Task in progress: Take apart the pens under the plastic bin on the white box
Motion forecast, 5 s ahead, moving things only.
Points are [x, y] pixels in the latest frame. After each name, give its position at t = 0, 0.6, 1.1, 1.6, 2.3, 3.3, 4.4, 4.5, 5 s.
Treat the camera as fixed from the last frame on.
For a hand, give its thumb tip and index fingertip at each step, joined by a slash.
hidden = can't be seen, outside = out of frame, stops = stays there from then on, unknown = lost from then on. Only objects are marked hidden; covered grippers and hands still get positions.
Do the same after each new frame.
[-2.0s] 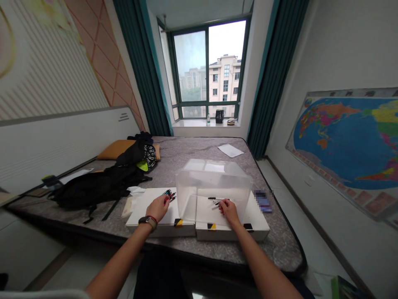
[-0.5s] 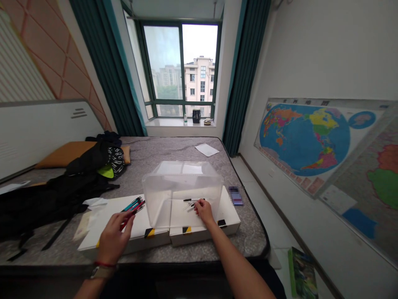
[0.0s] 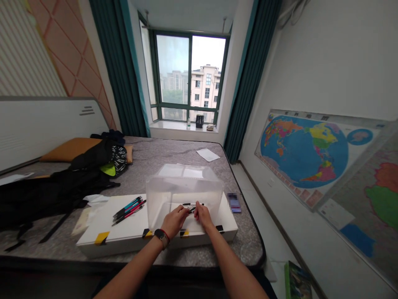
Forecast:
right hand: [199, 202]/[195, 214] [195, 204]/[194, 215] [193, 208]/[193, 213] [193, 209]/[194, 213] [193, 207]/[193, 211] [193, 207]/[193, 216] [193, 208]/[193, 213] [192, 209]/[193, 213] [190, 211]/[191, 214]

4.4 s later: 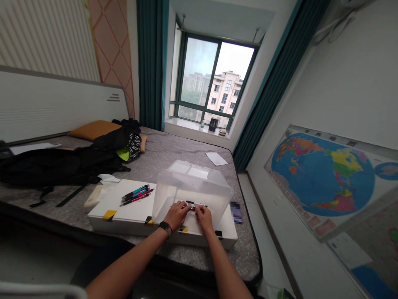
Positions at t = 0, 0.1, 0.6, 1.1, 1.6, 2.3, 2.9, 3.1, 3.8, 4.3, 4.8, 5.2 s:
red pen with black grip: [191, 208] [190, 209] [190, 210] [189, 208] [190, 207] [191, 206] [188, 204] [186, 199] [189, 204] stops
left hand: [187, 211]/[192, 208] [185, 211]/[192, 208] [185, 210]/[193, 207] [185, 211]/[193, 205] [185, 211]/[192, 204] [186, 210]/[191, 204] [184, 210]/[190, 205] [184, 209]/[190, 201] [186, 207]/[187, 197] [185, 204]/[185, 201] [184, 201]/[180, 209] [180, 197]/[178, 209]
right hand: [197, 207]/[196, 212] [196, 207]/[195, 212] [194, 209]/[194, 212] [196, 207]/[195, 211] [195, 209]/[194, 208] [194, 210]/[194, 204] [195, 209]/[194, 209] [196, 208]/[195, 210] [199, 205]/[196, 213] [204, 204]/[199, 215] [201, 205]/[198, 210] [200, 204]/[196, 212]

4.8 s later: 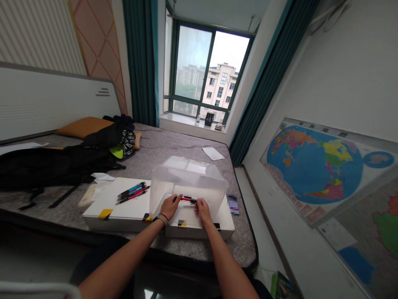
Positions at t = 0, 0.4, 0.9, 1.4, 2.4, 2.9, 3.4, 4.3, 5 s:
left hand: [181, 196]/[178, 205] [178, 193]/[176, 205] [177, 192]/[176, 204] [180, 195]/[179, 204] [178, 193]/[178, 193] [177, 194]/[179, 194] stops

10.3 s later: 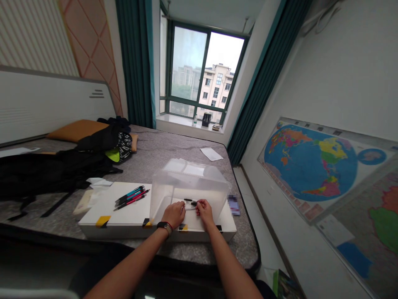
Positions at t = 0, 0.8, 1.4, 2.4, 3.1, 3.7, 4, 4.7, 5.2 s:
left hand: [185, 206]/[185, 207] [186, 210]/[188, 207] [187, 210]/[188, 207] [186, 208]/[185, 207] [187, 212]/[189, 210] [187, 209]/[187, 207] [187, 209]/[189, 207] [180, 206]/[182, 199] [181, 206]/[188, 197]
right hand: [198, 203]/[199, 202] [194, 205]/[193, 202] [195, 205]/[194, 202] [198, 202]/[199, 199] [192, 209]/[191, 209] [198, 202]/[196, 205] [193, 207]/[193, 210] [200, 201]/[201, 200] [196, 205]/[196, 208]

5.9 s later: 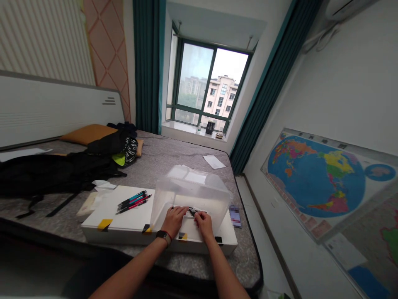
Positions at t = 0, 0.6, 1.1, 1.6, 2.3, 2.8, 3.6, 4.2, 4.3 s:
red pen with black grip: [192, 213] [190, 217] [190, 214] [189, 214] [186, 212] [186, 207] [182, 208] [189, 211] [189, 213]
left hand: [182, 216]/[190, 208] [187, 217]/[191, 211] [188, 215]/[186, 208] [185, 211]/[186, 208] [183, 207]/[182, 208] [183, 208]/[181, 208] [182, 209]/[179, 210] [185, 211]/[185, 209] [185, 212]/[186, 209]
right hand: [196, 214]/[196, 218] [195, 213]/[192, 219] [195, 215]/[195, 213] [190, 219]/[189, 215] [192, 218]/[191, 216] [196, 215]/[195, 212] [198, 222]/[194, 220] [195, 215]/[196, 209] [195, 215]/[193, 213]

